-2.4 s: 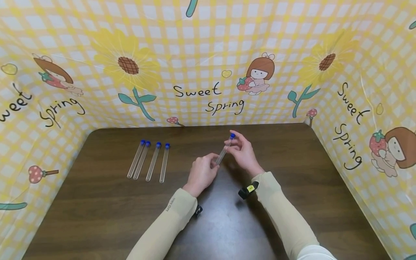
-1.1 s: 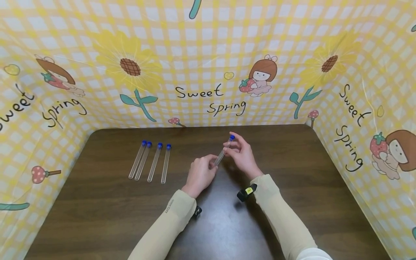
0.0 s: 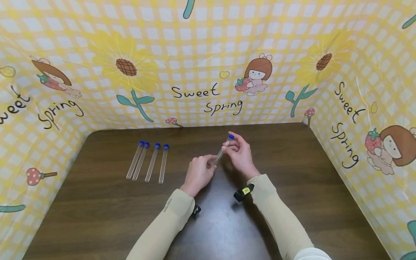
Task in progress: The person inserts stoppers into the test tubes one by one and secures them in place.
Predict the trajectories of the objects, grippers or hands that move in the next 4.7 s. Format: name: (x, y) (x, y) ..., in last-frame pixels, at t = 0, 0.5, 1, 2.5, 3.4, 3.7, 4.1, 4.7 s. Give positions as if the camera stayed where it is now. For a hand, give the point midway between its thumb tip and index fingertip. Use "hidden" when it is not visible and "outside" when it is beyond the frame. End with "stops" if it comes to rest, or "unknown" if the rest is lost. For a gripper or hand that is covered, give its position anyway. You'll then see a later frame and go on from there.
clear test tube with blue stopper: (222, 152) (221, 153) (218, 154) (189, 141) (164, 138) (153, 137) (142, 138) (132, 145)
left hand: (209, 160) (209, 161) (206, 161) (179, 151) (156, 148) (146, 147) (135, 148) (126, 154)
right hand: (218, 139) (217, 141) (216, 141) (223, 137) (225, 138) stops

